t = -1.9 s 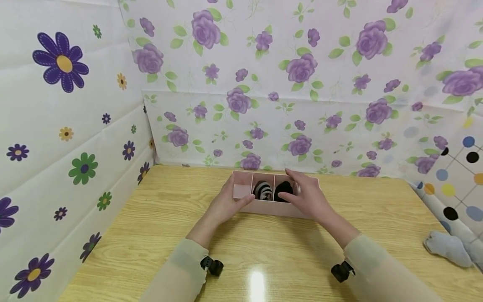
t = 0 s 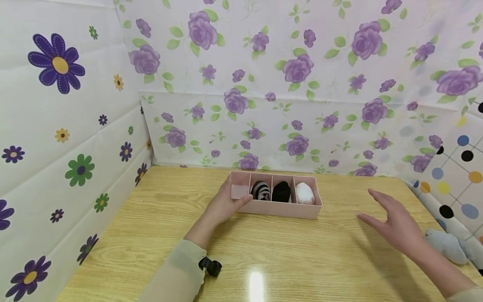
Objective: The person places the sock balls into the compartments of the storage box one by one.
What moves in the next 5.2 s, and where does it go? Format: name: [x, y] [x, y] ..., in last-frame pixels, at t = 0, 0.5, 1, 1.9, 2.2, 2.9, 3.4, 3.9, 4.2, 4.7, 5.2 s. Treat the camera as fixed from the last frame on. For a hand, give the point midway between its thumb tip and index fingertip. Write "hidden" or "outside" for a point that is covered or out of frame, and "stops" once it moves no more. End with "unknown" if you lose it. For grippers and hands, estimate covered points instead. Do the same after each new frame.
light gray sock ball: [446, 245] [446, 245] [446, 245] [446, 245] [446, 245] [446, 245] [440, 241] [439, 241] [437, 239] [420, 228] [398, 215]
right hand: [357, 200] [378, 205] [397, 208] [420, 217] [423, 220] [427, 227] [428, 234] [427, 234] [422, 231] [403, 219] [384, 207]

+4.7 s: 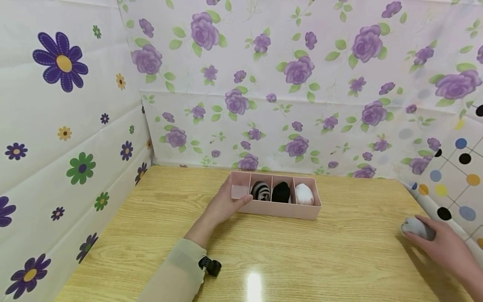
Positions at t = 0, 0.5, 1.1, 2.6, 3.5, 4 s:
light gray sock ball: [419, 229] [398, 216] [369, 199] [297, 177] [265, 175] [255, 180]
right hand: [402, 221] [383, 209] [356, 193] [288, 173] [257, 172] [247, 176]

